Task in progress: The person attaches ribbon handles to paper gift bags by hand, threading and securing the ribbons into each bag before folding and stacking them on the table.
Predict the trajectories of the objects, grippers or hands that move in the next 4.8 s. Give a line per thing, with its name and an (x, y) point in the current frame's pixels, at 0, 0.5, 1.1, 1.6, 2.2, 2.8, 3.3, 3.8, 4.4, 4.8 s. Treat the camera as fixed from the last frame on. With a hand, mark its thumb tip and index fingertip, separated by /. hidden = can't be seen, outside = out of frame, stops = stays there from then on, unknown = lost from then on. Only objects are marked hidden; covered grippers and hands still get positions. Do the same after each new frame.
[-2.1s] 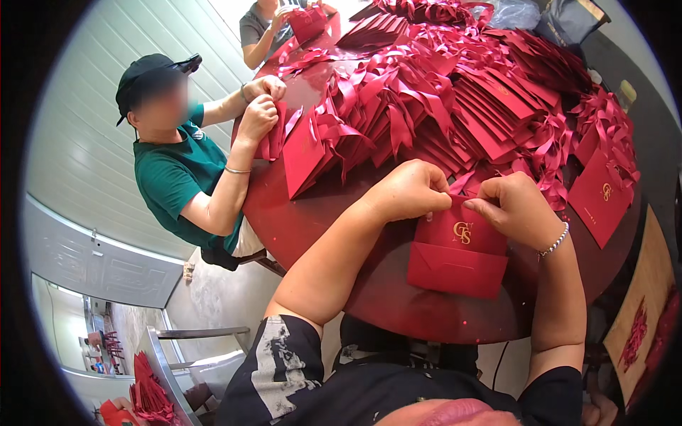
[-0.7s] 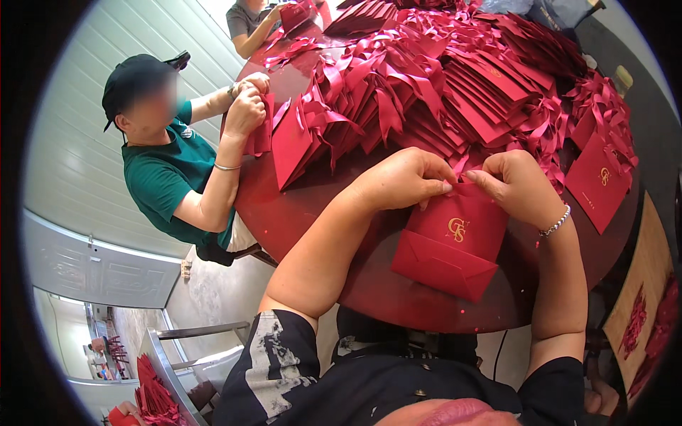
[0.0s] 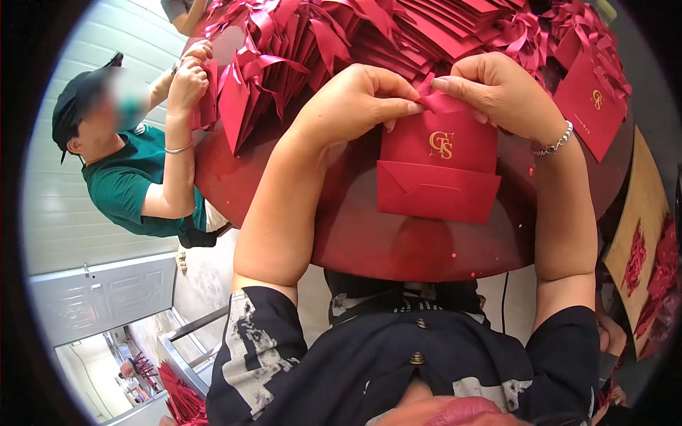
red paper gift bag with gold logo: (439, 160) (435, 180) (437, 184) (428, 163) (424, 175) (431, 179) (429, 171) (428, 170) (414, 175) (406, 184)
red satin ribbon handle: (429, 97) (438, 121) (442, 123) (442, 100) (454, 77) (481, 81) (485, 98) (457, 123) (433, 131) (436, 127)
left hand: (417, 109)/(419, 108) (428, 121)/(421, 126) (435, 127)/(426, 128) (415, 109)/(403, 108) (408, 124)/(401, 114) (411, 128)/(413, 118) (397, 116)/(406, 111) (404, 114)/(404, 110) (400, 108)/(397, 99) (416, 132)/(413, 125)
right hand: (434, 83)/(465, 107) (444, 108)/(426, 92) (434, 100)/(434, 93) (469, 103)/(480, 104) (499, 50)/(499, 57) (547, 38)/(538, 46) (543, 68)/(551, 78) (438, 107)/(432, 93) (475, 145)/(480, 134) (468, 136)/(469, 126)

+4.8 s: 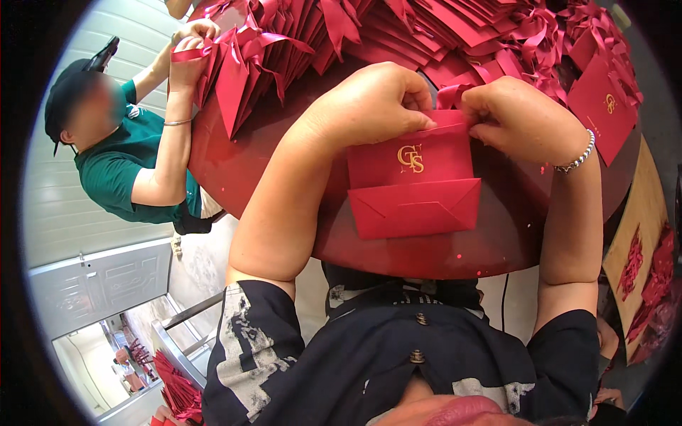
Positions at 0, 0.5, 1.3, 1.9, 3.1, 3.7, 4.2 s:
red paper gift bag with gold logo: (412, 176) (416, 145) (416, 135) (418, 138) (418, 143) (422, 150) (435, 169)
red satin ribbon handle: (448, 118) (455, 93) (443, 87) (454, 83) (431, 109) (425, 114) (436, 138)
left hand: (427, 122)/(423, 114) (414, 89)/(413, 82) (401, 70)/(407, 69) (412, 76)/(414, 73) (413, 94)/(416, 77) (419, 88)/(418, 86) (430, 98)/(429, 91)
right hand: (480, 130)/(482, 120) (516, 93)/(516, 85) (506, 86)/(473, 59) (536, 33)/(505, 3) (444, 82)/(441, 74) (443, 88)/(439, 84) (452, 101)/(449, 98)

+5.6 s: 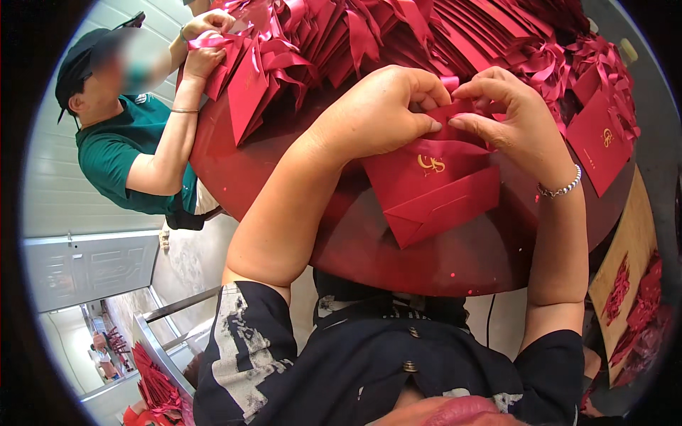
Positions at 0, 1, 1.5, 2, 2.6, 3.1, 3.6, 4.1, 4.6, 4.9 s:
red paper gift bag with gold logo: (435, 179) (435, 184) (432, 184) (421, 224) (410, 237) (407, 234) (397, 217) (407, 208) (409, 197) (412, 196)
red satin ribbon handle: (453, 148) (462, 150) (484, 148) (478, 224) (466, 247) (458, 245) (451, 222) (441, 181) (445, 170) (448, 168)
left hand: (430, 126)/(443, 110) (438, 130)/(450, 113) (442, 138)/(438, 128) (446, 185)/(445, 170) (439, 203)/(444, 186) (438, 204)/(445, 190) (426, 179)/(434, 164) (433, 163)/(431, 151) (438, 148)/(433, 144) (435, 146)/(432, 140)
right hand: (460, 119)/(461, 96) (457, 134)/(458, 111) (465, 99)/(456, 102) (469, 172)/(459, 165) (470, 199)/(460, 196) (469, 211)/(460, 199) (456, 173)/(451, 163) (453, 125)/(451, 126) (465, 104)/(464, 100) (464, 101)/(449, 78)

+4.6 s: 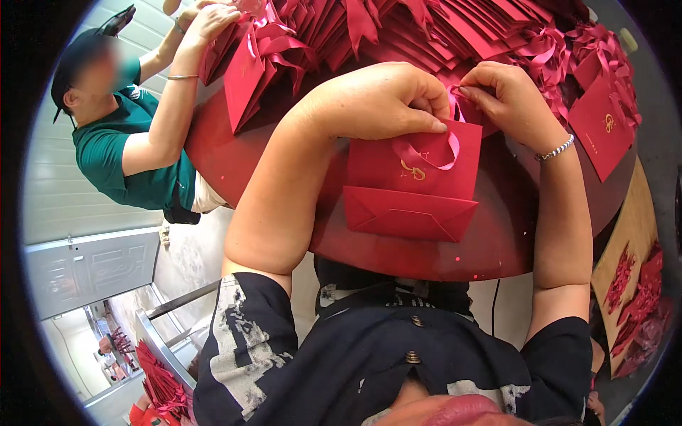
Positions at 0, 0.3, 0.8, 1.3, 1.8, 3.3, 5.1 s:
red paper gift bag with gold logo: (412, 181) (415, 180) (412, 194) (420, 189) (434, 150) (450, 175) (435, 182)
red satin ribbon handle: (449, 154) (452, 152) (442, 179) (440, 150) (441, 104) (433, 129) (433, 134)
left hand: (441, 131)/(436, 128) (438, 130)/(435, 124) (442, 139)/(449, 133) (447, 143)/(454, 128) (442, 99)/(451, 80) (425, 106)/(426, 103) (414, 87)/(401, 81)
right hand: (467, 89)/(466, 85) (467, 85)/(451, 62) (458, 136)/(433, 111) (465, 102)/(457, 87) (471, 70)/(466, 62) (442, 112)/(436, 104) (427, 153)/(430, 120)

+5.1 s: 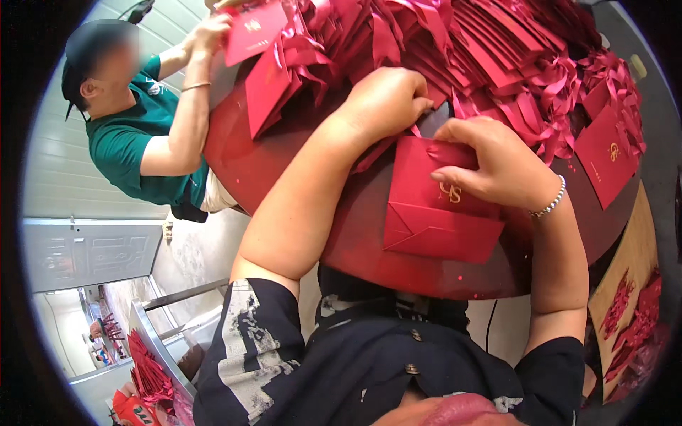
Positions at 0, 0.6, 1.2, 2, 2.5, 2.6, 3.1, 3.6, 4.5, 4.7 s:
red paper gift bag with gold logo: (444, 202) (460, 192) (460, 184) (461, 189) (455, 205) (456, 206) (458, 203) (454, 202) (471, 133) (473, 142)
red satin ribbon handle: (445, 155) (460, 142) (460, 134) (475, 142) (473, 136) (471, 130) (463, 106) (460, 101) (444, 83) (450, 90)
left hand: (430, 109)/(419, 101) (468, 115)/(461, 121) (459, 112)/(455, 117) (467, 143)/(459, 135) (472, 166)/(459, 154) (472, 166)/(456, 153) (477, 160)/(463, 151) (477, 161)/(463, 152) (446, 66)/(448, 79) (451, 74)/(451, 84)
right hand: (440, 174)/(444, 143) (462, 153)/(465, 141) (476, 146)/(466, 121) (491, 127)/(482, 122) (483, 133)/(475, 120) (481, 129)/(474, 116) (475, 119)/(476, 116) (475, 111)/(477, 110) (511, 87)/(497, 91) (497, 101)/(490, 101)

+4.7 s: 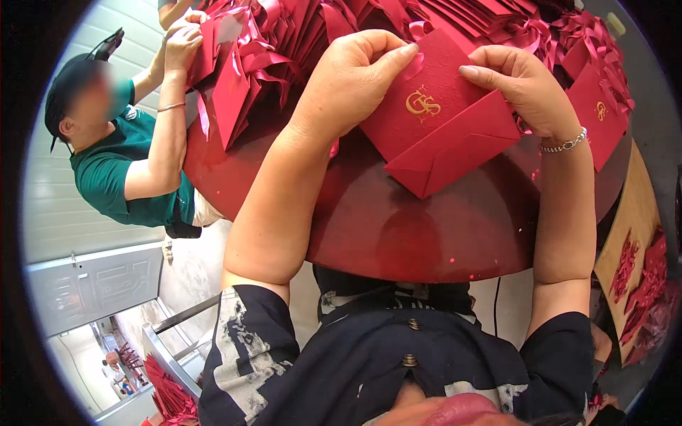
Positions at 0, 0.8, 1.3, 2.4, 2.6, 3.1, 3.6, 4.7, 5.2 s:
red paper gift bag with gold logo: (437, 114) (558, 62) (582, 117) (594, 144) stops
red paper gift bag with gold logo: hidden (471, 100) (471, 100) (471, 100) (462, 102) (461, 138) (455, 165) (422, 177) (423, 188)
left hand: (410, 49)/(413, 59) (423, 67)/(417, 57) (432, 86)/(428, 79) (434, 108)/(430, 94) (429, 106)/(424, 90) (417, 95)/(410, 79) (425, 97)/(415, 78) (435, 142)/(436, 111) (433, 154)/(418, 128)
right hand: (464, 70)/(457, 71) (622, 58)/(617, 48) (574, 100)/(598, 94) (533, 84)/(545, 58) (476, 115)/(471, 76) (416, 193)/(411, 151) (461, 131)/(460, 107) (465, 126)/(467, 122) (463, 133)/(465, 129)

